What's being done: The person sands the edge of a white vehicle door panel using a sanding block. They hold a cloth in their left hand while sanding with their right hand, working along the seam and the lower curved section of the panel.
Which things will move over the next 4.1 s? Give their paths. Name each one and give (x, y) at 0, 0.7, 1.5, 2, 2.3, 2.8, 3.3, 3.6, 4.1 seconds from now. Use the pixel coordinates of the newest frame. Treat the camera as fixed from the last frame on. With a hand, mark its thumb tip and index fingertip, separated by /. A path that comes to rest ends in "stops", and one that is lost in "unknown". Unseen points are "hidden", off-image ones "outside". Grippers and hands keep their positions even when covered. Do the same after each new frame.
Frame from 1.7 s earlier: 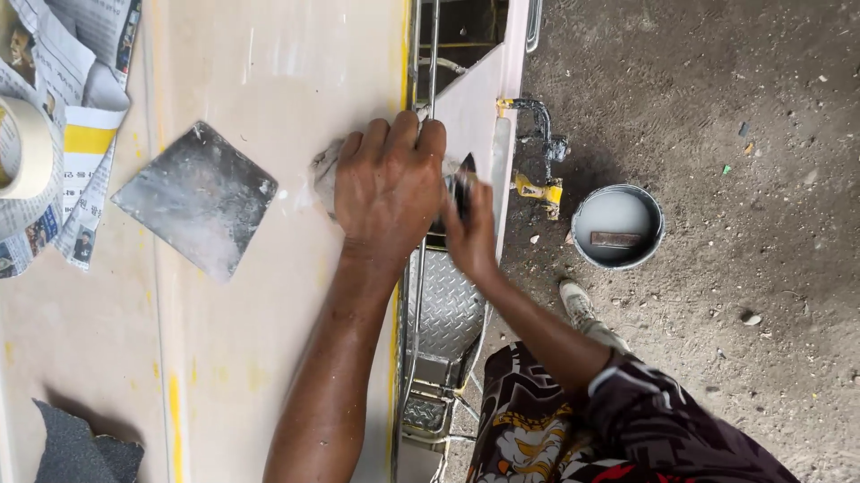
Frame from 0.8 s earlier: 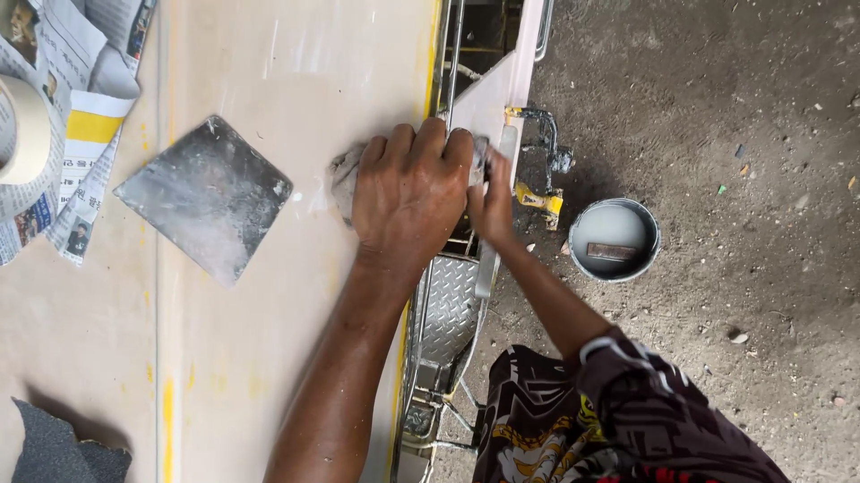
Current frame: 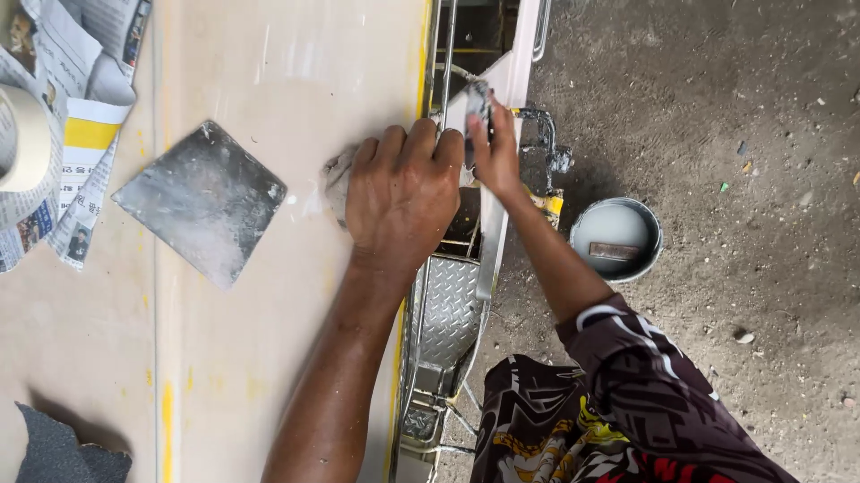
dark sandpaper-wrapped sanding block: (478, 107) (475, 113) (469, 185) (472, 106) (461, 209) (472, 177) (468, 166) (465, 193) (473, 138)
crumpled grey-white cloth: (339, 181) (337, 181) (457, 171) (458, 170) (456, 170) (460, 176) stops
left hand: (437, 155)/(438, 163) (434, 156)/(436, 165) (464, 144)/(444, 158) (465, 140)/(447, 157) (465, 150)/(450, 158) (463, 153)/(448, 159) (467, 151)/(447, 164) (466, 148)/(453, 160) (451, 163)/(452, 162)
right hand: (470, 112)/(480, 82) (470, 133)/(479, 95) (451, 207)/(462, 171) (456, 132)/(469, 100) (450, 230)/(464, 193) (452, 212)/(467, 165) (455, 188)/(460, 141) (449, 216)/(455, 174) (457, 180)/(461, 130)

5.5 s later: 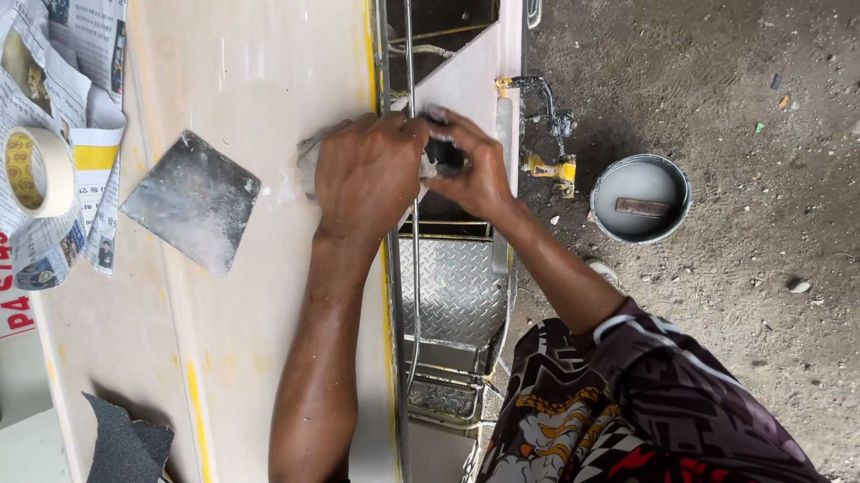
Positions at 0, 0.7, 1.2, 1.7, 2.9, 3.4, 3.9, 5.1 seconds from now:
dark sandpaper-wrapped sanding block: (443, 148) (439, 170) (438, 218) (441, 147) (463, 227) (431, 193) (432, 110) (430, 135)
crumpled grey-white cloth: (310, 161) (413, 145) (415, 146) (418, 148) (412, 134) (412, 142) (313, 158) (414, 145)
left hand: (400, 146)/(406, 141) (405, 142)/(396, 130) (399, 135)/(396, 131) (410, 153)/(400, 128) (405, 135)/(394, 125) (400, 128)/(394, 126) (393, 140)/(398, 138) (396, 137)/(391, 130)
right hand: (423, 182)/(429, 135) (424, 188)/(424, 141) (434, 234)/(429, 197) (425, 180)/(426, 135) (475, 256)/(423, 186) (438, 215)/(425, 180) (440, 152)/(431, 100) (432, 172)/(422, 124)

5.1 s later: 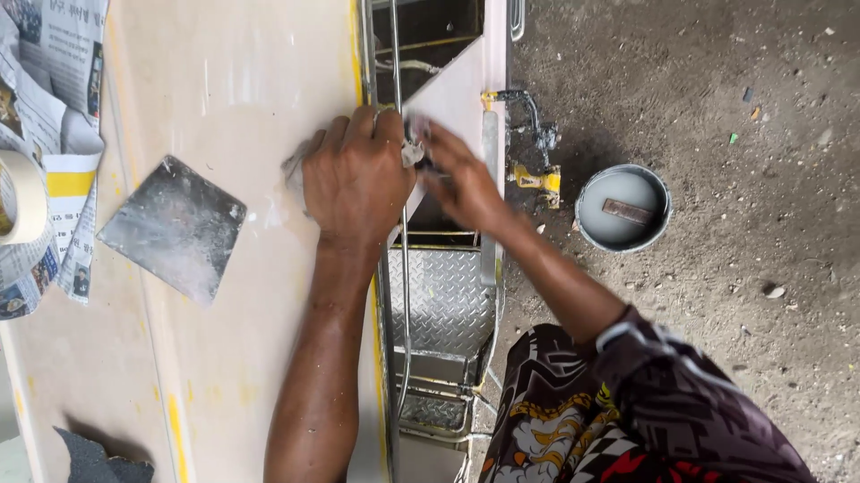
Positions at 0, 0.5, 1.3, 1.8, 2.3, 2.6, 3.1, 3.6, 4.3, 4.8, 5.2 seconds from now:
dark sandpaper-wrapped sanding block: (423, 142) (419, 209) (423, 134) (425, 167) (430, 205) (432, 198) (432, 194) (446, 117) (456, 155) (462, 104) (463, 95)
crumpled grey-white cloth: (410, 153) (408, 148) (410, 146) (412, 145) (408, 140) (412, 139) (412, 143) (307, 169) (305, 171) (311, 175) (315, 171)
left hand: (391, 145)/(386, 138) (393, 143)/(386, 134) (402, 139)/(391, 134) (406, 135)/(395, 130) (400, 131)/(397, 125) (405, 137)/(398, 127) (406, 141)/(399, 130) (415, 146)/(404, 139) (419, 156)/(400, 139) (405, 145)/(402, 142) (402, 137)/(403, 140)
right hand: (424, 179)/(415, 131) (420, 218)/(415, 174) (426, 177)/(413, 134) (426, 198)/(421, 156) (434, 226)/(419, 197) (431, 224)/(419, 186) (431, 213)/(420, 175) (441, 140)/(445, 106) (452, 166)/(456, 138) (453, 110)/(453, 107) (456, 93)/(458, 92)

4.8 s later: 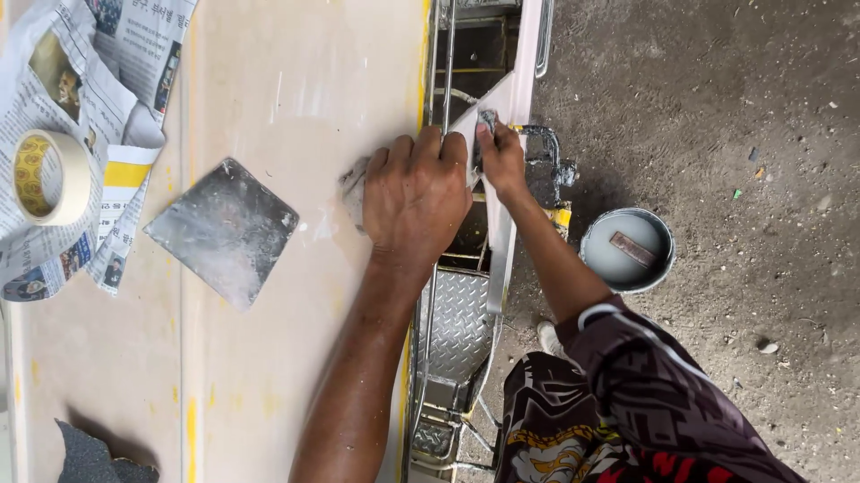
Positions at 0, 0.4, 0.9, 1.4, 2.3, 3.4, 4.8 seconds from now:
dark sandpaper-wrapped sanding block: (485, 134) (487, 126) (481, 207) (498, 178) hidden hidden (481, 102)
left hand: (446, 169)/(445, 167) (445, 162)/(446, 164) (452, 163)/(450, 160) (454, 165)/(452, 165) (452, 161)/(449, 164) (454, 158)/(450, 156) (466, 140)/(457, 154)
right hand: (477, 139)/(476, 136) (482, 123)/(481, 123) (475, 204)/(483, 175) (491, 186)/(496, 172) (481, 194)/(480, 189) (483, 168)/(486, 152) (480, 122)/(487, 100)

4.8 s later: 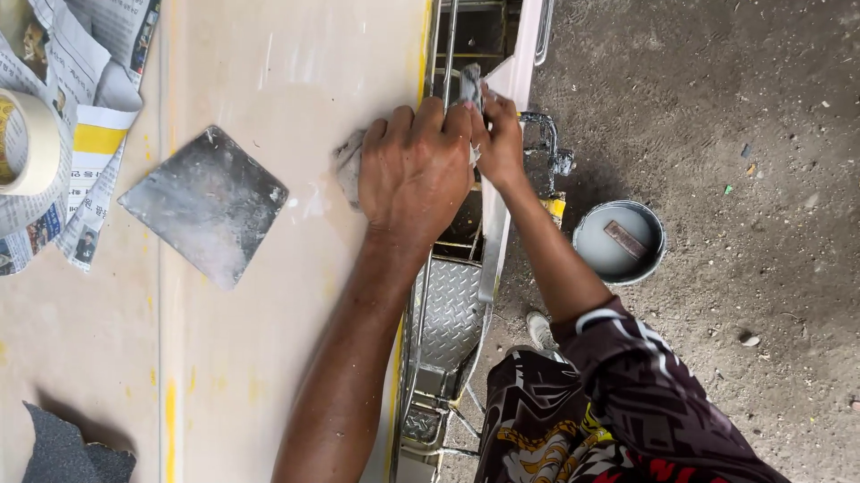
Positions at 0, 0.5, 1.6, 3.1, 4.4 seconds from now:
dark sandpaper-wrapped sanding block: (472, 89) (479, 132) (618, 265) hidden (635, 254)
crumpled grey-white cloth: (349, 165) (350, 162) (325, 185) hidden (449, 183)
left hand: (458, 124)/(447, 138) (451, 132)/(445, 135) (414, 155)/(422, 146) (602, 312)/(583, 302) (473, 172)/(473, 154)
right hand: (470, 109)/(478, 87) (469, 155)/(476, 112) (629, 255)/(622, 249) (598, 290)/(613, 278) (624, 243)/(625, 251)

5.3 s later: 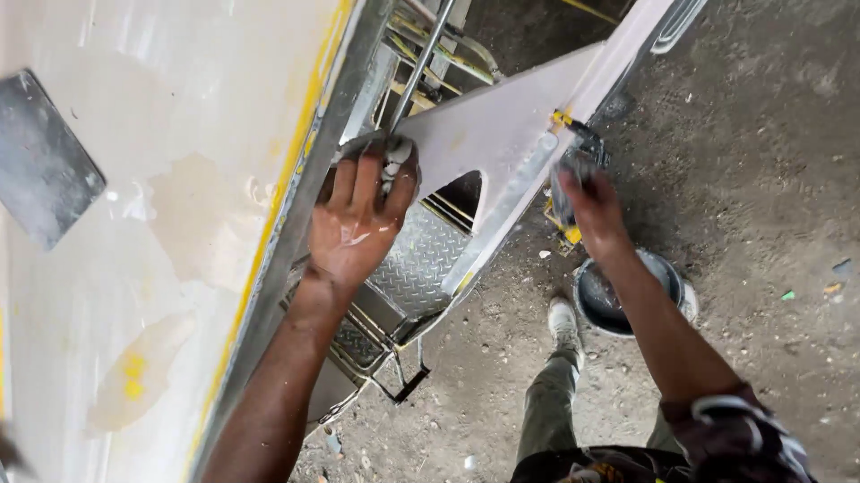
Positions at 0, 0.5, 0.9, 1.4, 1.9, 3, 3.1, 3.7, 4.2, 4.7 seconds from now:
dark sandpaper-wrapped sanding block: (575, 177) (529, 94) (539, 89) (469, 126) (529, 83) (502, 115) (457, 139) (537, 90) (465, 136) (476, 129)
crumpled grey-white cloth: (392, 161) (374, 146) (385, 151) (390, 153) (395, 153) (391, 169) (395, 165) (397, 164) (396, 158) (392, 170)
left hand: (391, 185)/(401, 164) (382, 187)/(403, 118) (384, 182)/(402, 125) (398, 193)/(410, 125) (389, 194)/(411, 131) (395, 208)/(409, 147) (397, 209)/(408, 149) (397, 205)/(413, 150) (395, 199)/(414, 147) (393, 197)/(410, 141)
right hand: (568, 180)/(570, 169) (518, 101)/(546, 80) (516, 92)/(546, 66) (471, 128)/(504, 92) (514, 101)/(530, 77) (496, 114)/(516, 105) (455, 144)/(479, 114) (530, 90)/(537, 97) (455, 153)/(492, 119) (466, 146)/(494, 107)

